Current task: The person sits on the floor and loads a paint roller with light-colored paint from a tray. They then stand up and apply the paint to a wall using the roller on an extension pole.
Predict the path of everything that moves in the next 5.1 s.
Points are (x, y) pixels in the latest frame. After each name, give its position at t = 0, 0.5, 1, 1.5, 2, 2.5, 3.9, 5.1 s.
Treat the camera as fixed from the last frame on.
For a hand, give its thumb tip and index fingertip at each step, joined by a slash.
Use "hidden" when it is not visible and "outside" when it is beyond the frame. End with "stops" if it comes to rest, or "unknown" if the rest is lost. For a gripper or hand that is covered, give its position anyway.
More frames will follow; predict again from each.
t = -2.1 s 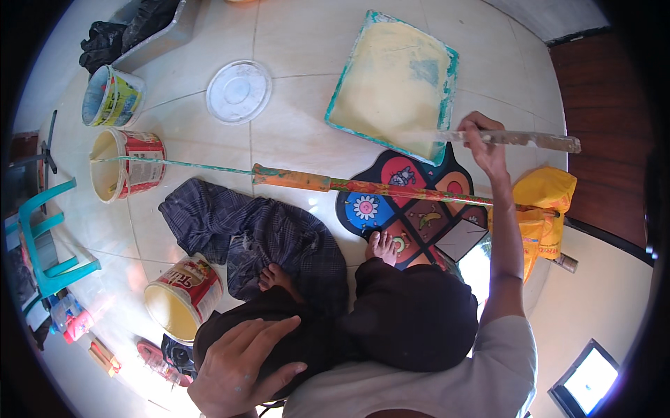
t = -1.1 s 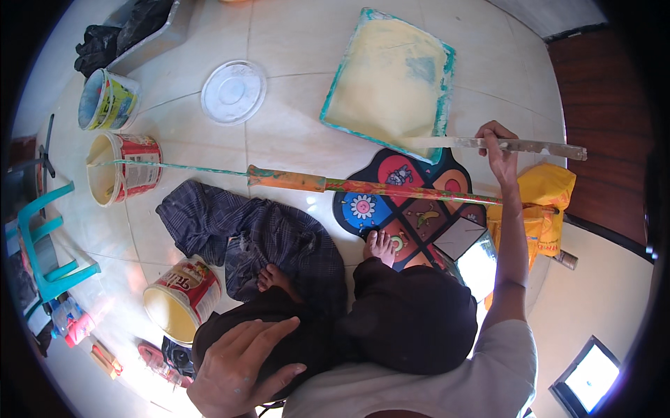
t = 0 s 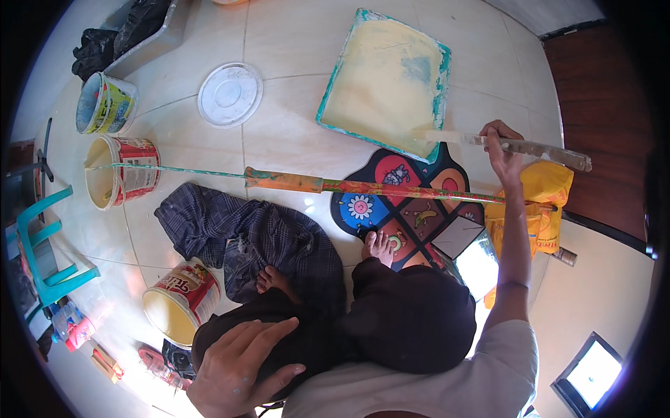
flat wooden stirring stick: (505, 144) (482, 132) (495, 133) (488, 137) (463, 132) (466, 138) (500, 142) (536, 113)
left hand: (300, 371)/(290, 323) (302, 372)/(290, 321) (300, 370)/(288, 320) (298, 372)/(290, 325) (298, 368)/(292, 323) (303, 366)/(291, 322) (298, 370)/(288, 319) (302, 339)/(287, 311)
right hand: (489, 128)/(483, 135) (459, 118)/(453, 127) (479, 118)/(473, 126) (478, 123)/(469, 129) (466, 123)/(455, 125) (473, 131)/(463, 134) (500, 130)/(493, 137) (536, 89)/(534, 100)

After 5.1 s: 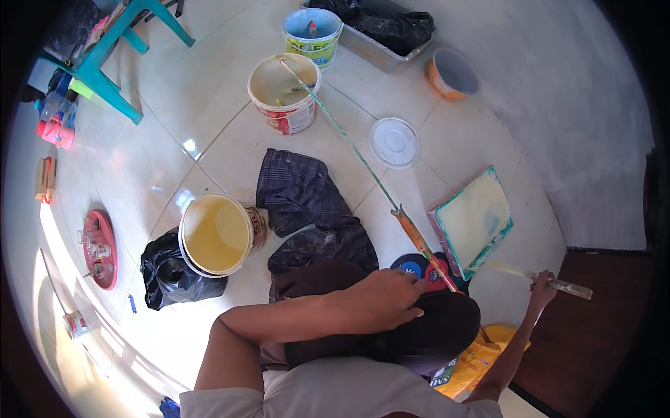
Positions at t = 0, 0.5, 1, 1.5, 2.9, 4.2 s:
flat wooden stirring stick: (540, 279) (525, 301) (531, 227) (319, 42) (234, 65) (234, 65)
paint roller on extension pole: (421, 245) (421, 245) (421, 245) (421, 245) (452, 238) outside
left hand: (419, 314)/(417, 294) (414, 318)/(416, 293) (418, 322)/(423, 297) (406, 323)/(408, 297) (417, 317)/(416, 296) (413, 318)/(412, 295)
right hand: (546, 270)/(541, 276) (540, 300)/(533, 307) (550, 246)/(541, 246) (314, 45)/(321, 48) (470, 271)/(472, 261) unknown

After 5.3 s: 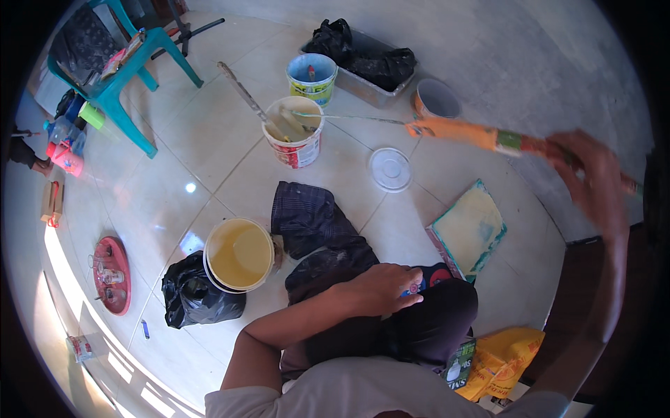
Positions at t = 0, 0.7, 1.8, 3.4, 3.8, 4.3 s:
paint roller on extension pole: (482, 137) (530, 215) (508, 222) (477, 235) (465, 229) (468, 234)
right hand: (562, 160)/(561, 142) (556, 247)/(560, 228) (529, 257)/(532, 238) (496, 270)/(499, 255) (489, 266)/(492, 250) (490, 271)/(494, 256)

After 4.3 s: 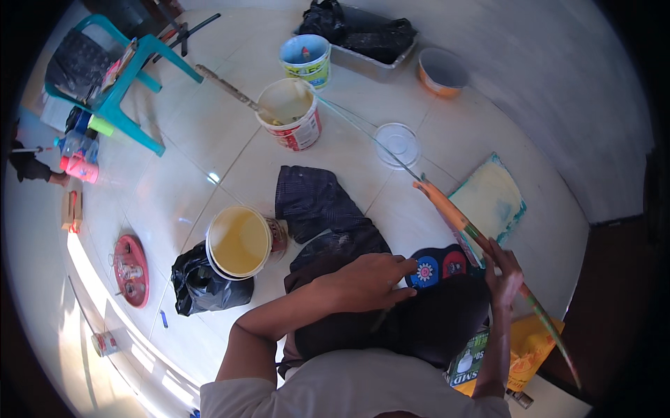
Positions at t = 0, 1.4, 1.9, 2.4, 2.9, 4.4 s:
paint roller on extension pole: (456, 217) (555, 352) (540, 399) (515, 376) (545, 298) (555, 266)
left hand: (411, 293)/(410, 271) (402, 280)/(412, 259) (396, 279)/(410, 267) (287, 384)/(297, 367) outside/(328, 406) (211, 290)/(223, 265)
right hand: (492, 257)/(496, 241) (550, 373)/(543, 375) outside outside/(506, 408) (537, 338)/(531, 330) (552, 297)/(547, 292)

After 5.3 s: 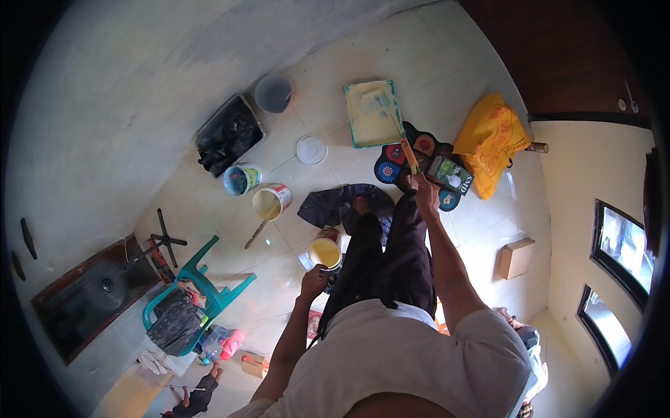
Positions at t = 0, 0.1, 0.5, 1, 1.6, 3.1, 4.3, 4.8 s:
paint roller on extension pole: (411, 160) (412, 159) (403, 153) (395, 153) (407, 179) (417, 188) (394, 168) (405, 160)
right hand: (420, 183)/(420, 173) (419, 180)/(420, 172) (411, 175)/(414, 166) (402, 177)/(404, 167) (415, 201)/(416, 190) (423, 210)/(423, 199) (401, 194)/(402, 181) (414, 184)/(413, 174)

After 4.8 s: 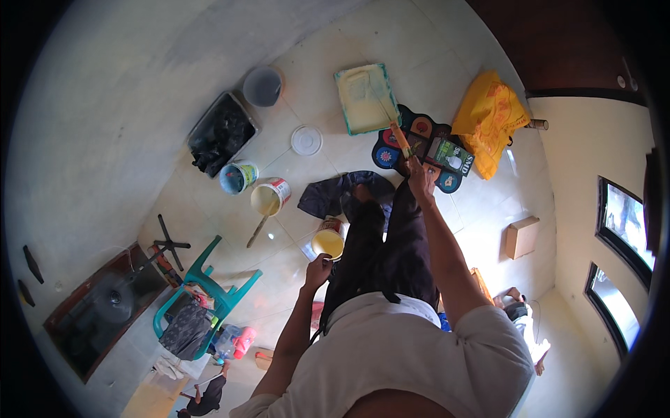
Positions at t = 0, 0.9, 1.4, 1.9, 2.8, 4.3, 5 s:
paint roller on extension pole: (404, 145) (418, 168) (420, 165) (463, 179) hidden hidden hidden
left hand: (331, 261)/(329, 257) (332, 259)/(330, 254) (356, 246)/(347, 249) (441, 159)/(434, 149) unknown
right hand: (416, 169)/(414, 159) (427, 191)/(427, 180) (429, 188)/(430, 187) (475, 227)/(485, 210) (500, 119)/(498, 108) unknown

